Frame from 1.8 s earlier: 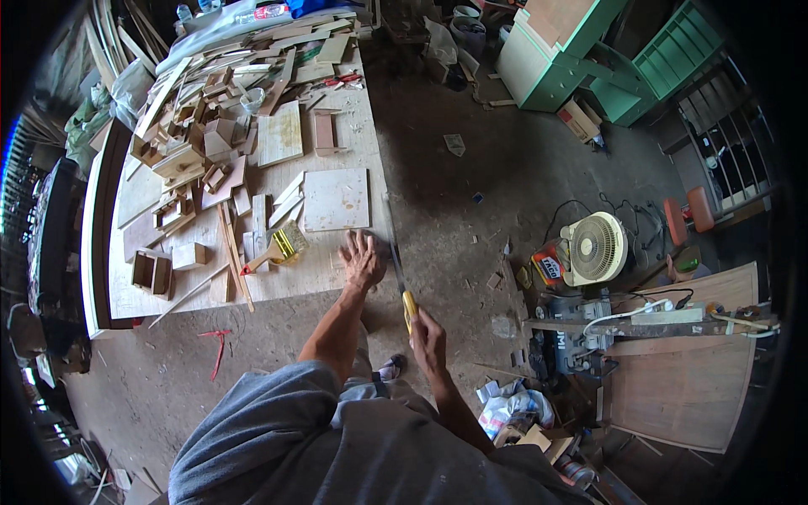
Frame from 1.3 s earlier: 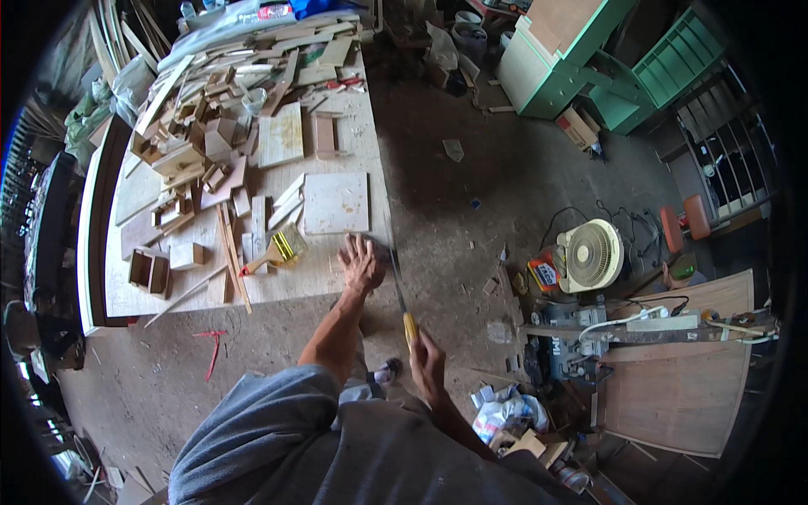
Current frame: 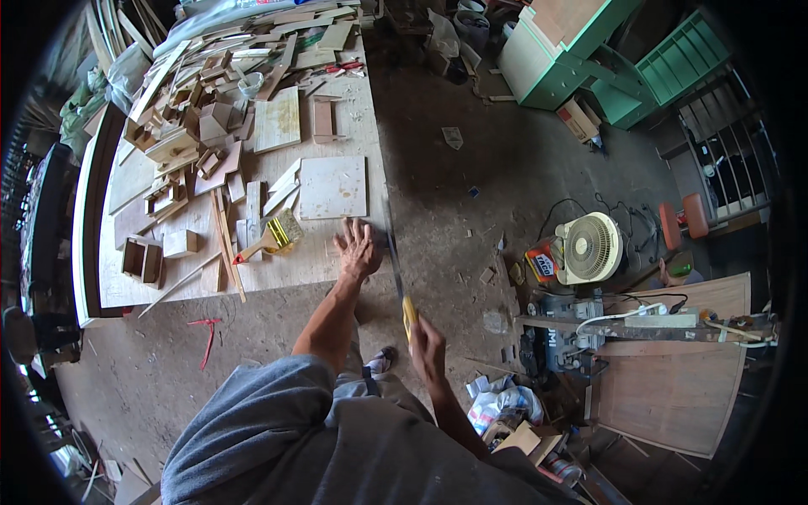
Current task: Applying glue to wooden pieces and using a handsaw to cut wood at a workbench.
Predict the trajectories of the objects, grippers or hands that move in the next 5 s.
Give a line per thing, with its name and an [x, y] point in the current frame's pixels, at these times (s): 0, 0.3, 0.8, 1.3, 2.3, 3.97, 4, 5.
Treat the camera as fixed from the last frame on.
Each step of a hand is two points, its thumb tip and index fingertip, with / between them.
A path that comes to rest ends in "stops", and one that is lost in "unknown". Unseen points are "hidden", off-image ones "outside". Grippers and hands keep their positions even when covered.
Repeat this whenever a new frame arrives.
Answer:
handsaw with yellow handle: [400, 284] [398, 288] [396, 250] [397, 286] [410, 297] [409, 285] [410, 293] [402, 266]
right hand: [413, 322]/[414, 310] [412, 317]/[412, 306] [407, 296]/[405, 291] [408, 317]/[410, 307] [422, 331]/[423, 318] [414, 319]/[413, 309] [416, 319]/[415, 309] [415, 305]/[414, 295]

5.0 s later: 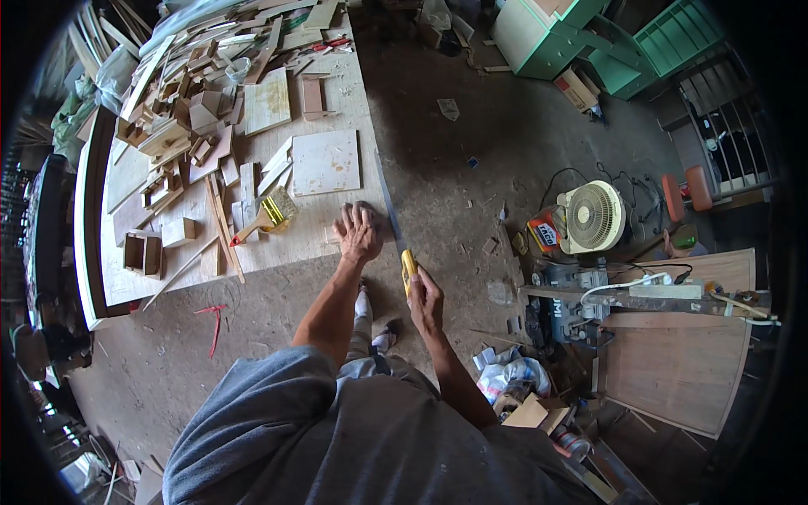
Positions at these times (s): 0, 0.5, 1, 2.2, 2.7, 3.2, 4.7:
handsaw with yellow handle: [399, 237] [399, 249] [399, 263] [400, 250] [403, 254] [404, 266] [418, 237]
right hand: [414, 276]/[413, 266] [414, 286]/[413, 273] [413, 292]/[412, 282] [417, 284]/[413, 276] [420, 291]/[416, 282] [421, 297]/[418, 289] [424, 299]/[437, 268]

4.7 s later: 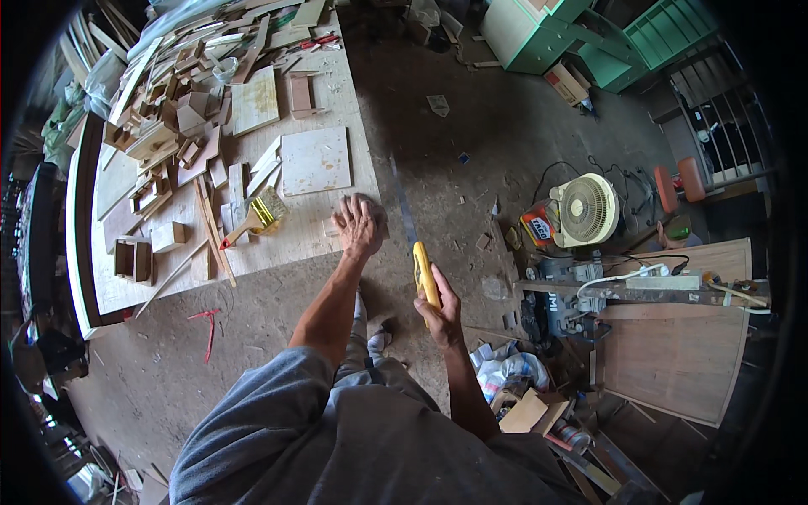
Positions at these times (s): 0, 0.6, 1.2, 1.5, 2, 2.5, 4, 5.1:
handsaw with yellow handle: [413, 235] [405, 231] [403, 223] [399, 219] [415, 214] [397, 201] [396, 194] [392, 192]
left hand: [381, 221]/[364, 201] [383, 226]/[364, 202] [385, 230]/[367, 207] [382, 228]/[366, 206] [381, 229]/[365, 205] [373, 199]/[358, 177] [370, 204]/[361, 178] [372, 206]/[362, 179]
right hand: [420, 298]/[433, 266] [418, 262]/[426, 244] [413, 235]/[422, 224] [410, 220]/[417, 212] [414, 232]/[425, 215] [403, 213]/[415, 206] [397, 177]/[399, 184] [390, 183]/[397, 195]

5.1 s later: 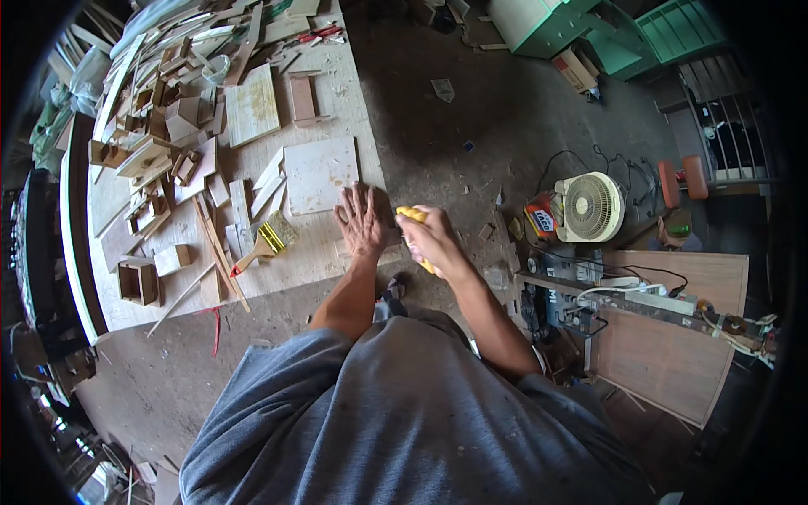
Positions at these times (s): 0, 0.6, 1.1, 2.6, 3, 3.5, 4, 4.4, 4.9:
handsaw with yellow handle: [407, 227] [406, 229] [405, 229] [408, 236] [423, 241] [450, 267] [446, 262] [427, 253] [438, 250]
small flat rectangular wood piece: [383, 237] [380, 240] [380, 240] [381, 239] [379, 237] [379, 238] [363, 227] [382, 233] [379, 232]
left hand: [380, 219]/[368, 192] [379, 219]/[367, 191] [375, 217]/[367, 189] [373, 220]/[367, 191] [371, 215]/[366, 189] [382, 244]/[379, 223] [384, 227]/[380, 212] [388, 243]/[394, 230] [387, 239]/[392, 227]
right hand: [404, 218]/[412, 230] [400, 220]/[406, 227] [400, 217]/[411, 229] [405, 235]/[408, 234] [438, 248]/[436, 236] [463, 278]/[459, 270] [466, 281]/[462, 268] [445, 265]/[439, 255] [456, 260]/[452, 248]

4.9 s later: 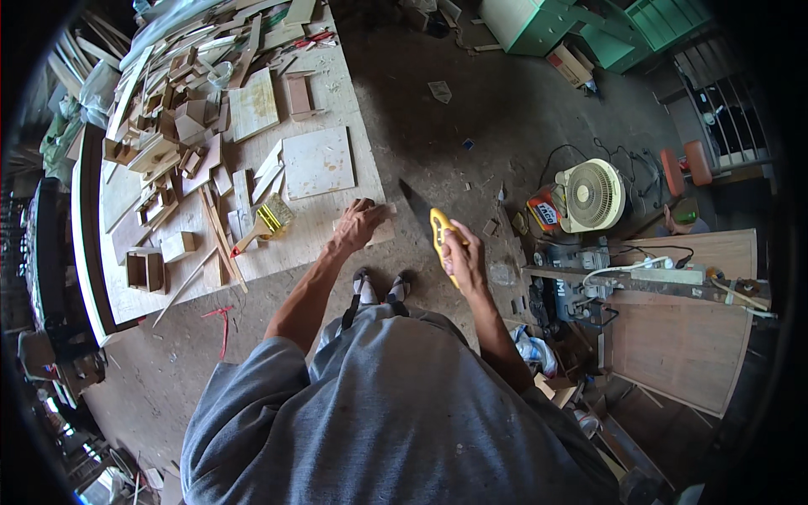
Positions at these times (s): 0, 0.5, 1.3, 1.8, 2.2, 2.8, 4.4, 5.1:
handsaw with yellow handle: [431, 223] [414, 215] [402, 198] [402, 202] [405, 203] [402, 206] [320, 170] [311, 184]
small flat rectangular wood piece: [376, 213] [375, 204] [377, 208] [381, 207] [381, 205] [380, 205] [313, 289] [411, 141]
left hand: [384, 220]/[388, 208] [373, 210]/[375, 195] [375, 213]/[376, 199] [380, 212]/[378, 199] [379, 213]/[378, 196] [378, 213]/[377, 199] [323, 260]/[325, 246] [426, 147]/[405, 135]
right hand: [448, 232]/[446, 222] [431, 226]/[433, 217] [410, 195]/[414, 196] [403, 203]/[409, 203] [418, 213]/[421, 206] [408, 206]/[411, 202] [392, 158]/[387, 183] [414, 142]/[403, 129]

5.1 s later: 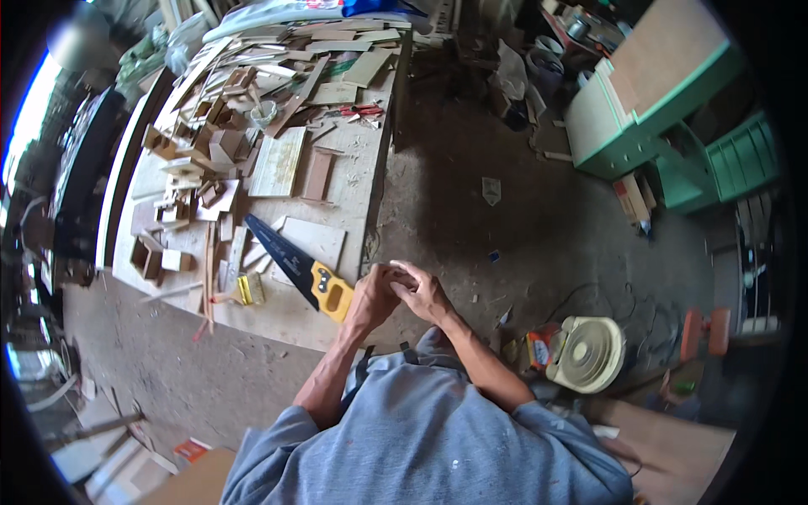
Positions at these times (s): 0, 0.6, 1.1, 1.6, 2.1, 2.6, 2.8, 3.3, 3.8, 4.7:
small flat rectangular wood piece: [394, 279] [424, 217] [415, 154] [325, 159] [313, 164] [305, 179] [307, 183] [309, 181] [296, 158] [321, 175]
left hand: [406, 290]/[391, 270] [407, 231]/[406, 226] [401, 167]/[399, 163] [322, 190]/[314, 184] [310, 192]/[303, 188] [306, 203]/[299, 203] [308, 205]/[302, 206] [304, 202]/[298, 202] [305, 177]/[286, 170] [336, 175]/[316, 184]
right hand: [396, 281]/[394, 262] [445, 193]/[436, 189] [430, 132]/[422, 129] [342, 135]/[330, 136] [328, 141]/[318, 142] [312, 156]/[307, 157] [313, 157]/[310, 159] [313, 159]/[311, 164] [287, 136]/[286, 142] [275, 109]/[265, 108]

